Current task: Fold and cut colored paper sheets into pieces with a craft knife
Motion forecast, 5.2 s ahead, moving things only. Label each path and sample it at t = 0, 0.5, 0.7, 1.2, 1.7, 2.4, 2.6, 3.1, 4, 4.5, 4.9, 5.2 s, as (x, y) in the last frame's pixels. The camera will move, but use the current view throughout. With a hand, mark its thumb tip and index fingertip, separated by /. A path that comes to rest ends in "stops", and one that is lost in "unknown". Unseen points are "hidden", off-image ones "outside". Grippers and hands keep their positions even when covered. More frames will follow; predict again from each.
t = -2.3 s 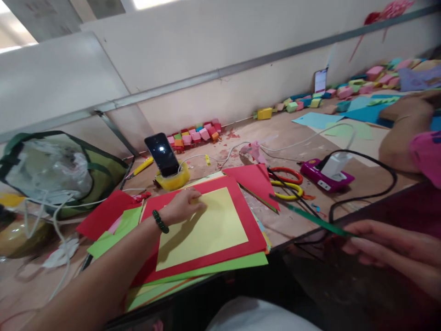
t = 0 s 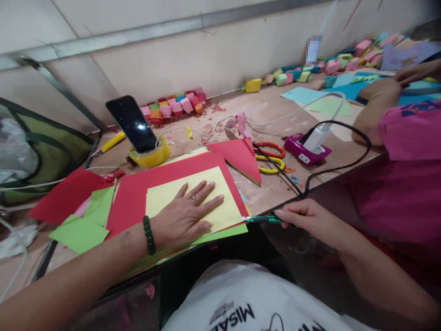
green craft knife: (272, 220) (268, 220) (271, 223) (264, 225) (255, 230) (260, 228) (256, 229) (253, 232) (237, 240) (242, 233) (239, 236) (233, 237)
pale yellow paper sheet: (194, 204) (193, 206) (194, 206) (194, 207) (194, 207) (202, 206) (200, 206) (202, 207) (202, 207) (209, 202) (210, 203) hidden
right hand: (274, 212)/(286, 230) (276, 212)/(287, 229) (274, 215)/(286, 232) (270, 217)/(281, 234) (261, 221)/(272, 239) (268, 220)/(278, 237) (262, 220)/(275, 236) (260, 222)/(272, 240) (245, 228)/(258, 247) (251, 224)/(265, 242) (248, 226)/(263, 243) (242, 227)/(256, 245)

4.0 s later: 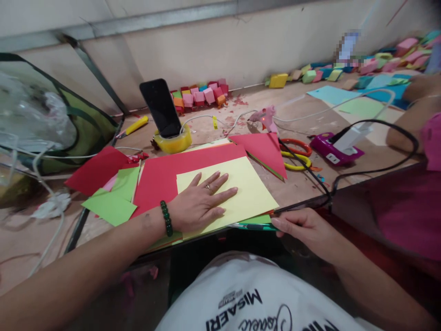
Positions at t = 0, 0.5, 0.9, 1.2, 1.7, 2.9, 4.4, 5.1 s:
green craft knife: (269, 227) (273, 222) (270, 224) (266, 224) (262, 228) (254, 232) (294, 175) (278, 175)
pale yellow paper sheet: (225, 195) (233, 191) (234, 191) hidden hidden (235, 191) stops
right hand: (272, 219)/(281, 239) (277, 215)/(287, 235) (274, 217)/(285, 236) (269, 217)/(279, 236) (265, 221)/(275, 241) (257, 225)/(265, 245) (304, 183)/(295, 178) (292, 180)/(278, 170)

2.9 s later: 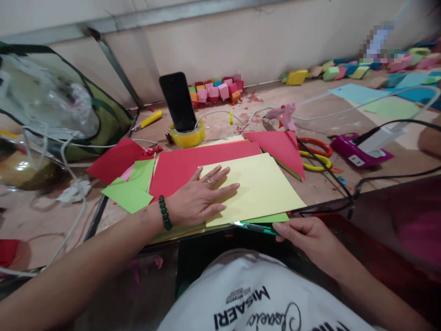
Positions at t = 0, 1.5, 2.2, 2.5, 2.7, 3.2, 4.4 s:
green craft knife: (270, 231) (315, 175) (297, 175) (294, 172) stops
pale yellow paper sheet: (251, 188) (248, 191) (250, 191) (255, 191) (255, 190) (229, 185) (235, 186)
pale yellow paper sheet: hidden hidden hidden hidden hidden (189, 172) (96, 181)
left hand: (226, 206)/(237, 187) (227, 240)/(234, 188) (225, 224)/(231, 207) (218, 217)/(228, 214) (219, 213)/(220, 219) (210, 227)/(206, 190) (212, 194)/(219, 196)
right hand: (274, 223)/(280, 245) (326, 184)/(315, 179) (312, 181)/(297, 170) (311, 198)/(291, 191) (307, 199)/(293, 195) (265, 195)/(260, 203) (262, 191)/(249, 193)

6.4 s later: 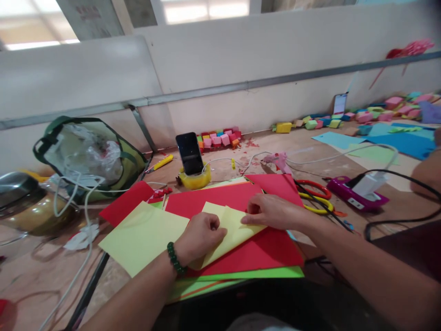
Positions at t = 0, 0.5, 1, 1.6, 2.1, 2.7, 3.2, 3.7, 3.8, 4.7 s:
pale yellow paper sheet: (227, 230) (231, 231) (233, 212) (241, 248) (242, 247) (246, 249) (252, 247) (252, 254) (252, 257) (232, 267)
left hand: (223, 230)/(214, 235) (223, 233)/(215, 237) (196, 185)/(185, 169) (241, 223)/(233, 225) (242, 218)/(234, 224) (232, 220)/(222, 232) (237, 221)/(223, 230) (234, 234)/(218, 244) (235, 236)/(217, 246) (226, 231)/(210, 239)
right hand: (241, 219)/(252, 216) (236, 219)/(242, 215) (248, 205)/(255, 207) (245, 230)/(254, 235) (250, 227)/(259, 233) (287, 204)/(273, 177) (284, 196)/(283, 170) (300, 192)/(298, 166) (300, 192)/(297, 167) (288, 204)/(287, 175)

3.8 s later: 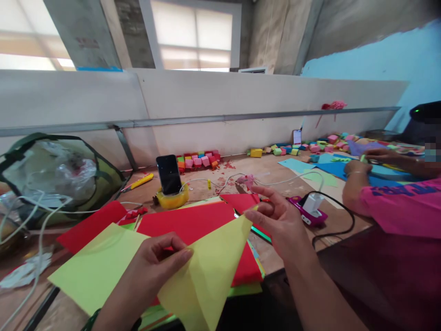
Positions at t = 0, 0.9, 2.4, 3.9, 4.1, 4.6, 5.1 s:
pale yellow paper sheet: (208, 268) (192, 281) (183, 253) (186, 253) (185, 254) (182, 256) (175, 242)
left hand: (196, 250)/(181, 262) (190, 246)/(177, 257) (189, 229)/(181, 231) (195, 297)/(199, 274) (203, 318)/(192, 285) (184, 320)/(185, 292) (159, 296)/(130, 264)
right hand: (246, 209)/(250, 189) (241, 219)/(245, 195) (224, 219)/(223, 207) (223, 219)/(228, 206) (223, 219)/(228, 206) (203, 234)/(202, 222) (190, 231)/(202, 222)

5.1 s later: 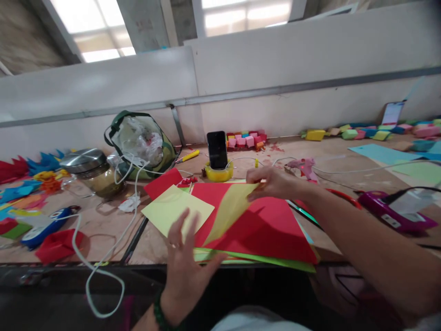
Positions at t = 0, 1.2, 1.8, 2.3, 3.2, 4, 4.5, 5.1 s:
pale yellow paper sheet: (231, 208) (259, 221) (257, 223) stops
left hand: (220, 243)/(201, 214) (232, 218)/(220, 219) (227, 216)/(227, 204) (228, 228)/(219, 226) (226, 224)/(227, 215) (225, 230)/(238, 223) (225, 242)/(237, 236) (205, 245)/(223, 237)
right hand: (245, 201)/(256, 196) (268, 229)/(278, 235) (274, 233)/(274, 214) (276, 234)/(276, 218) (277, 236)/(276, 220) (280, 235)/(275, 215) (263, 252)/(251, 242) (306, 255)/(289, 259)

